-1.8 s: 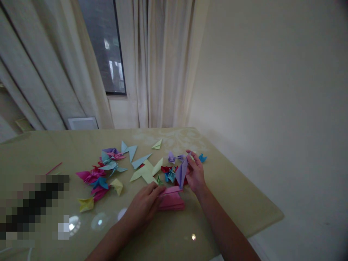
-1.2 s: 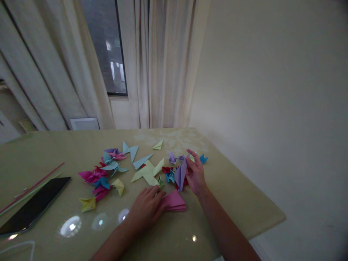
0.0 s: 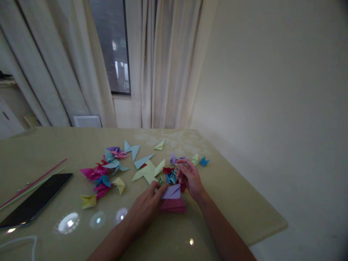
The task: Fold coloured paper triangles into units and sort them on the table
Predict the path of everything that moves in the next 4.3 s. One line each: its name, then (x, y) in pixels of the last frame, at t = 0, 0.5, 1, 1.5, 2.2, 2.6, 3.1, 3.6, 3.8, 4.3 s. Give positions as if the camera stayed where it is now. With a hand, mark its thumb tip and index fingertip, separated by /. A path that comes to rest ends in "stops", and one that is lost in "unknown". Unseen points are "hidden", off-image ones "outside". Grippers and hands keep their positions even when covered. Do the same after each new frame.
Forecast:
purple folded paper triangle: (172, 192) (175, 203) (171, 206) stops
light blue paper flower: (116, 165) (116, 165) (116, 165) (125, 163) (161, 179) (163, 180) (201, 159) (203, 170) stops
magenta paper flower: (100, 171) (100, 171) (100, 171) (100, 171) (100, 171) (100, 171) (108, 170) (116, 170) (128, 166) (165, 186)
yellow origami piece: (89, 201) (89, 201) (89, 201) (89, 201) (89, 201) (89, 201) (85, 203) (81, 206) stops
left hand: (159, 198)/(169, 184) (165, 209)/(170, 201) (130, 172)/(130, 172) (127, 169)/(129, 167) (157, 186)/(158, 177) (156, 184)/(160, 181) (120, 170)/(118, 166) (119, 168)/(119, 165) (130, 168)/(129, 164) (160, 194)/(163, 182)
right hand: (179, 164)/(177, 163) (178, 165)/(176, 164) (175, 168)/(175, 167) (173, 169)/(172, 169) (163, 185)/(165, 174) (168, 180)/(168, 178) (203, 158)/(205, 157) (204, 164)/(204, 164) (198, 159)/(198, 161) (164, 187)/(161, 185)

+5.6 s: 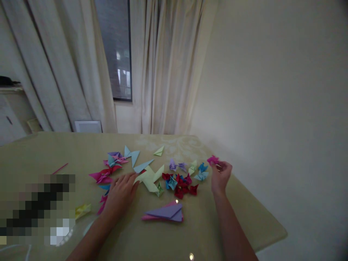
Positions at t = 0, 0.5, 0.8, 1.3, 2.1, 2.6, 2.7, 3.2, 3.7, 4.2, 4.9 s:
light green paper pinwheel: (149, 178) (130, 171) (130, 172) (130, 172) (130, 172) (130, 172) (130, 170) (133, 172) (139, 166) (163, 172) (172, 148)
light blue folded paper triangle: (142, 167) (133, 160) stops
magenta paper flower: (213, 160) (217, 165) (213, 168) (202, 166) stops
left hand: (137, 182)/(140, 175) (139, 183)/(138, 176) (143, 183)/(148, 176) (152, 191)/(157, 187) (155, 190)/(160, 185) (140, 180)/(144, 175) (136, 180)/(138, 173) (134, 184)/(136, 182) (133, 173)/(135, 169) (151, 188)/(157, 180) (142, 180)/(145, 177)
right hand: (212, 160)/(218, 161) (215, 165)/(215, 162) (210, 166)/(212, 165) (202, 161)/(203, 160) (178, 172)/(175, 176) (185, 167)/(181, 170) (181, 170)/(177, 173) (173, 175)/(169, 176) (173, 178)/(171, 168) (169, 187)/(167, 171) (171, 151)/(171, 148)

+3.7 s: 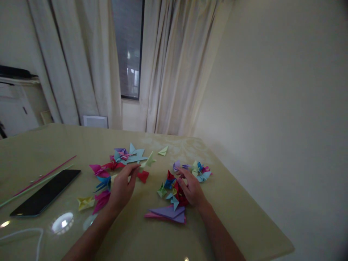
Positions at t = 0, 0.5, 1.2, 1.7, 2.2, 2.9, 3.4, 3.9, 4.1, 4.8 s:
purple folded paper triangle: (171, 214) (171, 214) (171, 214) (173, 213) (174, 215) (177, 221) (177, 217) (181, 223) (180, 227) (180, 227)
light green paper pinwheel: (145, 164) (168, 172) (176, 149) (182, 153) stops
light green folded paper triangle: (163, 152) (163, 152) (163, 152) (159, 155) (162, 159) (192, 176) (185, 182) (182, 182) (173, 180) (180, 219)
left hand: (139, 170)/(141, 166) (156, 187)/(162, 179) (146, 177)/(149, 175) (172, 213)/(167, 193) (172, 227)/(170, 212) (175, 232)/(177, 215) (172, 230)/(175, 203) (172, 224)/(171, 212) (168, 198)/(166, 191) (168, 206)/(165, 211)
right hand: (178, 178)/(175, 169) (173, 187)/(172, 172) (175, 152)/(176, 149) (160, 156)/(159, 155) (161, 161)/(160, 159) (200, 160)/(200, 162) (188, 167)/(188, 171) (192, 165)/(188, 169) (189, 170)/(187, 173) (190, 174)/(184, 189)

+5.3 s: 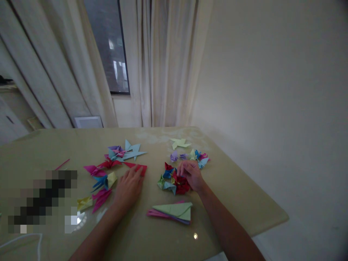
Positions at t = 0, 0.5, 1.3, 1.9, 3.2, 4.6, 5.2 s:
red folded paper triangle: (138, 168) (140, 175) (179, 208) (174, 213) stops
pale yellow paper crane: (111, 179) (111, 179) (111, 179) hidden (181, 160) hidden hidden
blue paper crane: (101, 182) (101, 182) (101, 182) (101, 182) (109, 171) (183, 160) hidden
left hand: (142, 177)/(144, 172) (137, 176)/(133, 175) (176, 216)/(176, 198) (121, 176)/(119, 174) (121, 175)/(120, 168) (107, 170)/(102, 167) (103, 173)/(104, 171)
right hand: (184, 162)/(182, 176) (184, 162)/(182, 176) (182, 163)/(181, 176) (180, 165)/(180, 178) (185, 159)/(184, 160) (185, 159)/(186, 160) (183, 157)/(182, 157)

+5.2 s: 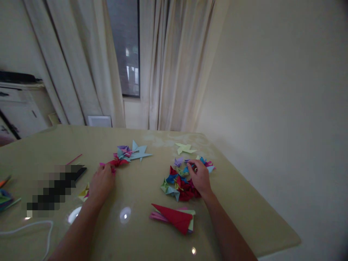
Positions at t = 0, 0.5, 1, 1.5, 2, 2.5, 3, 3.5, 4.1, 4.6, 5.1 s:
magenta paper crane: (107, 167) (149, 169) (173, 173) (169, 157) (170, 162) stops
red paper crane: (118, 162) (118, 162) (118, 162) (123, 160) (131, 164) (163, 180) (179, 150) (174, 157) stops
magenta paper crane: (95, 189) (95, 189) (95, 189) (95, 189) (95, 189) (95, 189) (118, 179) (140, 170) (160, 181) (164, 180) (190, 153)
left hand: (112, 171)/(112, 169) (143, 170)/(143, 168) (145, 171)/(147, 167) (123, 168)/(122, 167) (130, 168)/(130, 168) (157, 188)/(164, 184) (107, 178)/(107, 174) (144, 171)/(145, 168) (160, 180)/(158, 173) (157, 177)/(158, 177) (140, 181)/(142, 176)
right hand: (188, 163)/(187, 163) (177, 171)/(176, 167) (175, 172)/(175, 173) (172, 158)/(171, 159) (175, 165)/(174, 166) (161, 176)/(161, 177) (181, 151)/(180, 151) (174, 160)/(173, 160) (162, 180)/(162, 178) (165, 178)/(165, 177) (191, 154)/(190, 153)

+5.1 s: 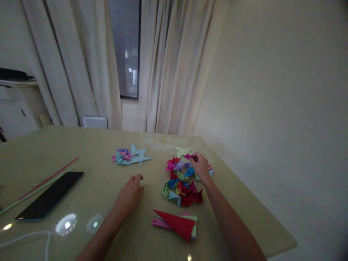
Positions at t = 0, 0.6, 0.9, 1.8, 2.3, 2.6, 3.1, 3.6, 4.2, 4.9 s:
light blue folded paper triangle: (139, 159) (139, 159) (139, 159) (139, 159) (139, 159) (139, 159) (139, 159) (139, 159) (146, 160) (179, 184)
magenta paper crane: (190, 157) (183, 158) stops
yellow origami piece: hidden (145, 191) (148, 192) (157, 194) (160, 195) stops
light blue paper flower: (120, 157) (120, 157) (120, 157) (130, 157) (137, 157) (169, 173) (179, 168) (221, 169) (222, 171) (223, 174)
left hand: (140, 186)/(142, 181) (144, 171)/(152, 176) (153, 182)/(162, 180) (127, 162)/(124, 156) (135, 160)/(135, 159) (164, 178)/(166, 177) (150, 168)/(152, 163) (138, 167)/(135, 165) (140, 165)/(140, 167) (163, 182)/(169, 179)
right hand: (191, 158)/(190, 157) (177, 169)/(177, 167) (155, 204)/(153, 198) (160, 193)/(160, 191) (166, 184)/(165, 182) (170, 180)/(167, 175) (183, 169)/(181, 169) (224, 167)/(223, 166) (212, 163)/(211, 161) (180, 174)/(181, 176)

